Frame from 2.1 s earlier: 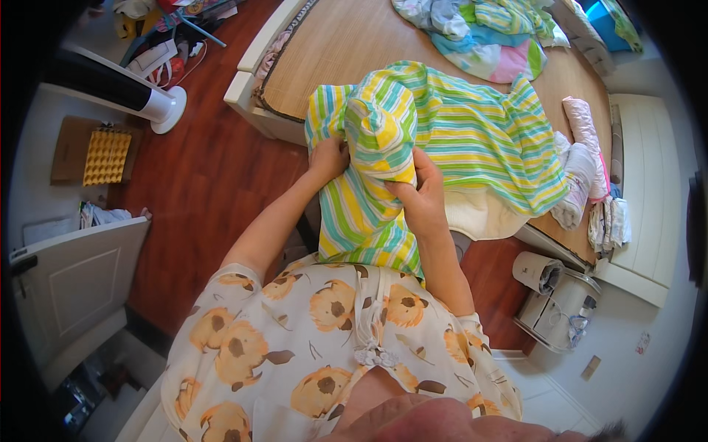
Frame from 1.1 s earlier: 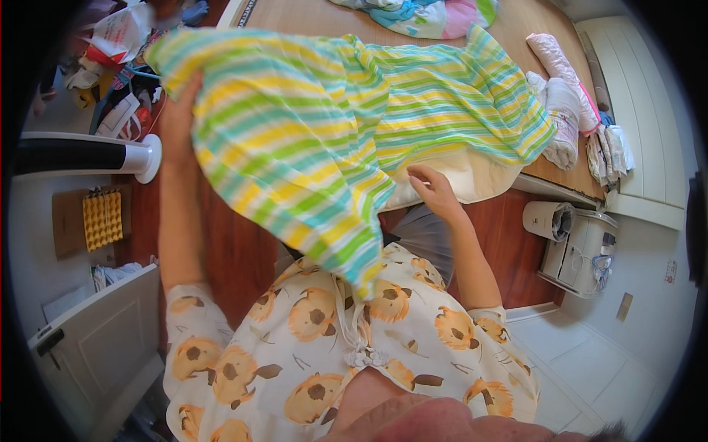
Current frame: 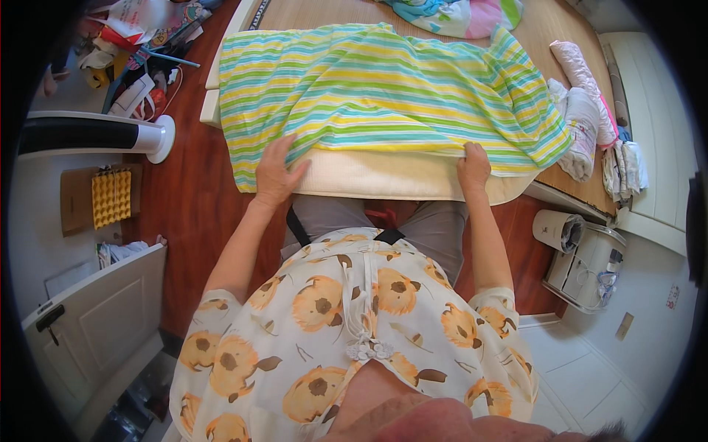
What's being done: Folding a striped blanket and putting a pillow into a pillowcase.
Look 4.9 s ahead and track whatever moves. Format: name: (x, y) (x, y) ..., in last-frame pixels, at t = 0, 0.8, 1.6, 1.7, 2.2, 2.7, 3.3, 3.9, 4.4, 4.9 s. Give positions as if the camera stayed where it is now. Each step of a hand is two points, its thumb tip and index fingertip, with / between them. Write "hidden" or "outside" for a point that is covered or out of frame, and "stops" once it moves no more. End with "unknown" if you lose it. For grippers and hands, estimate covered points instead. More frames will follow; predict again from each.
green and yellow striped pillowcase: (382, 97) (396, 122) (395, 77) (391, 67) (356, 73) (391, 131) (380, 135) (425, 153) (426, 154) (409, 147)
flat cream pillow: (382, 175) (508, 194) (364, 101) (359, 84) (382, 31) (376, 143) (353, 134) (358, 184) (377, 179) (386, 200)
left hand: (302, 158)/(295, 136) (280, 206)/(286, 180) (218, 88)/(206, 74) (209, 58)/(200, 44) unknown
right hand: (466, 156)/(466, 151) (453, 214)/(454, 185) (490, 126)/(491, 110) (499, 115)/(500, 101) (568, 146)/(573, 133) (483, 154)/(490, 142) (430, 193)/(427, 178) (546, 202)/(548, 187) (529, 202)/(530, 194) (529, 218)/(542, 225)

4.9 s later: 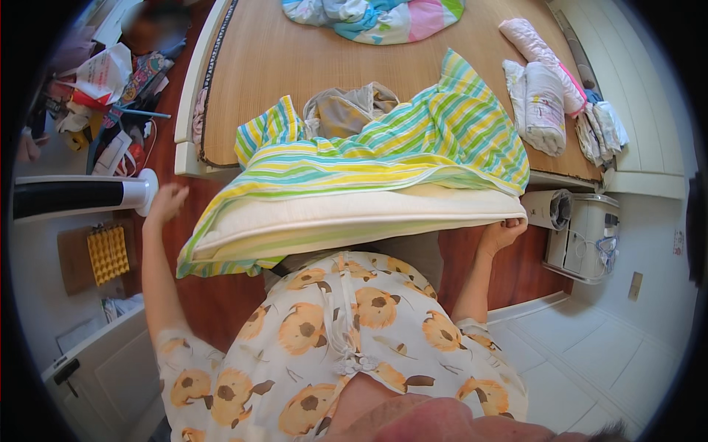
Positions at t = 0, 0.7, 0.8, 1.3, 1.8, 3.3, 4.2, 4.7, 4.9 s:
green and yellow striped pillowcase: (371, 164) (371, 167) (369, 170) (376, 167) (409, 144) (274, 181) (359, 202) (374, 205) (383, 200)
flat cream pillow: (360, 219) (373, 231) (371, 229) (360, 232) (389, 213) (293, 253) (390, 132) (392, 128) (398, 129)
bunch of gray and striped cloths: (326, 113) (325, 115) (328, 119) (251, 39) (285, 22) stops
left hand: (187, 188)/(182, 199) (330, 142)/(318, 117) (325, 142)/(319, 125) outside (342, 207)/(342, 159) (123, 232)/(118, 221) (170, 145)/(175, 129) (393, 168)/(396, 145) (408, 164)/(406, 155)
right hand: (503, 206)/(519, 210) (493, 200)/(519, 193) (490, 199)/(512, 191) (493, 204)/(505, 200) (498, 201)/(507, 198) (641, 238)/(648, 234) (478, 203)/(486, 201) (467, 201)/(460, 205) (472, 196)/(455, 197)

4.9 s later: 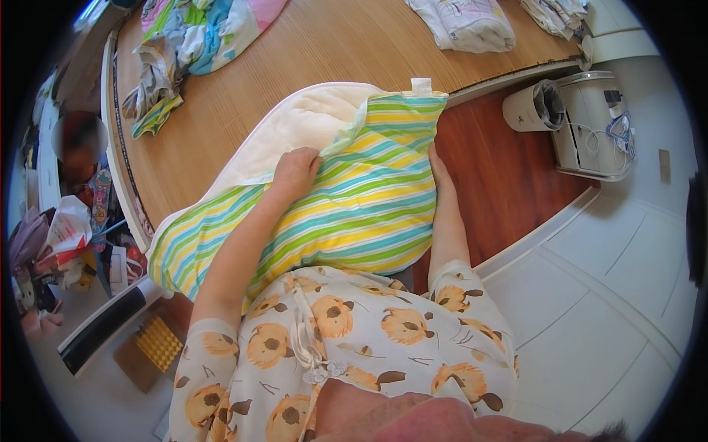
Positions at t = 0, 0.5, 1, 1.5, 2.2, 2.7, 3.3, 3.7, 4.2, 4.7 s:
green and yellow striped pillowcase: (326, 204) (331, 188) (348, 181) (321, 203) (263, 266) (267, 263) (282, 265) (295, 251) (316, 235) (307, 239)
flat cream pillow: (304, 124) (323, 97) (321, 97) (300, 252) (255, 255) (254, 238) (249, 236) (280, 198) (316, 205) (302, 211)
left hand: (322, 162)/(318, 152) (299, 120)/(291, 101) (276, 122)/(274, 126) (307, 288)/(300, 287) (335, 273)/(326, 273) (324, 278)/(317, 273) (253, 221)/(252, 217) (237, 237)/(236, 235) (270, 308)/(269, 306) (237, 299)/(235, 299)
right hand: (432, 144)/(417, 151) (436, 139)/(427, 137) (502, 115)/(502, 111) (533, 173)/(532, 161) (326, 196)/(312, 170) (312, 176)/(313, 169) (265, 211)/(262, 203) (470, 148)/(475, 131) (417, 93)/(417, 96) (472, 72)/(470, 79)

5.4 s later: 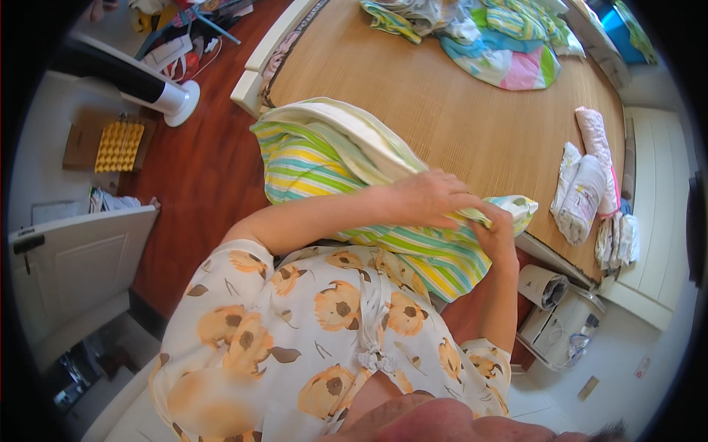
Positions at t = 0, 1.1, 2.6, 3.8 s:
green and yellow striped pillowcase: (371, 188) (377, 174) (389, 153) (425, 147)
flat cream pillow: (371, 144) (375, 113) (408, 108) (411, 105)
left hand: (455, 225)/(476, 208) (243, 127)/(238, 120) (296, 202)/(301, 166) (316, 202)/(310, 184)
right hand: (466, 222)/(469, 210) (600, 180)/(601, 176) (363, 181)/(360, 162) (329, 197)/(331, 190)

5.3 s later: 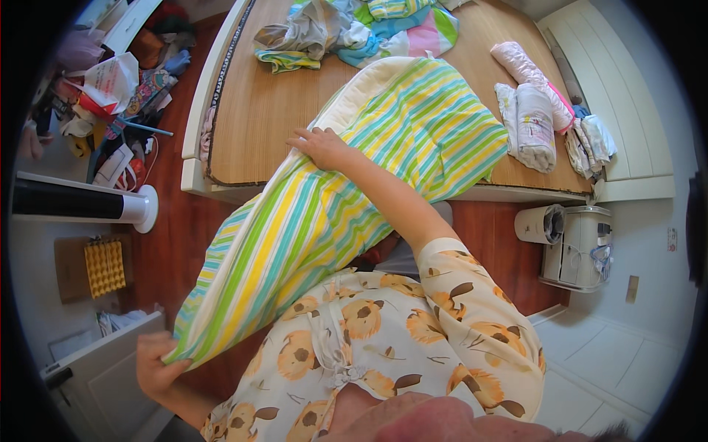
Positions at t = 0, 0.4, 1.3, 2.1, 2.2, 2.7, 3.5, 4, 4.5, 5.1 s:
green and yellow striped pillowcase: (337, 199) (334, 203) (379, 204) (366, 210) (370, 208) (392, 216) (392, 230) (377, 229) (367, 228) (368, 227)
flat cream pillow: (332, 122) (273, 186) (325, 190) (327, 192) (329, 188) (348, 186) (359, 204) (337, 212) (323, 221) (321, 223)
left hand: (190, 365)/(185, 346) (137, 297)/(133, 286) (348, 231)/(340, 205) (344, 237)/(349, 215) (342, 233)/(349, 210) (349, 224)/(351, 199) (454, 207)/(454, 208) (444, 202)/(454, 209) (434, 204)/(450, 204) (426, 228)/(443, 211)
right hand: (311, 156)/(300, 150) (355, 147)/(354, 134) (315, 269)/(303, 246) (384, 141)/(398, 128) (390, 146)/(402, 136) (471, 190)/(481, 174) (462, 253)/(486, 226) (493, 208)/(504, 191) (486, 210)/(496, 192) (477, 213)/(488, 196)

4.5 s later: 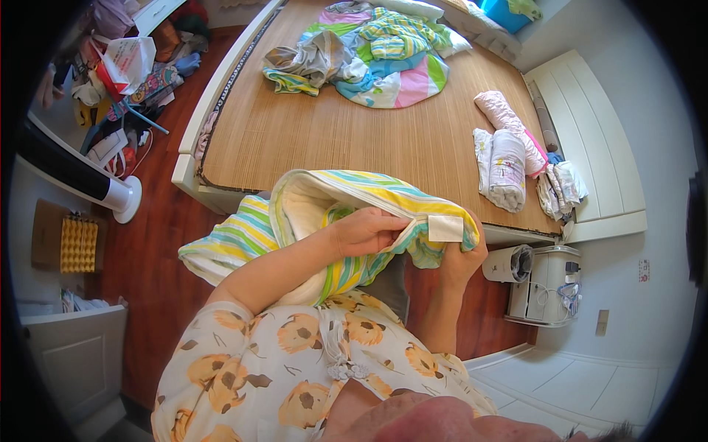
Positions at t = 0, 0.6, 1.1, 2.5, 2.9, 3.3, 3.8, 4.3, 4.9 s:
green and yellow striped pillowcase: (343, 232) (345, 232) (342, 231) (342, 235) (339, 236) (336, 233) (334, 232) (332, 233) (329, 234)
left hand: (405, 215)/(420, 217) (397, 237)/(413, 224) (397, 235)/(410, 225) (406, 211)/(408, 214) (396, 224)/(398, 229) (398, 213)/(396, 213) (398, 217)/(398, 213) (390, 210)/(391, 210) (386, 213)/(382, 210)
right hand: (451, 224)/(462, 209) (443, 227)/(454, 212) (443, 226)/(452, 210) (434, 217)/(441, 204) (437, 219)/(442, 206) (433, 219)/(440, 207) (428, 219)/(435, 207) (425, 221)/(431, 208) unknown

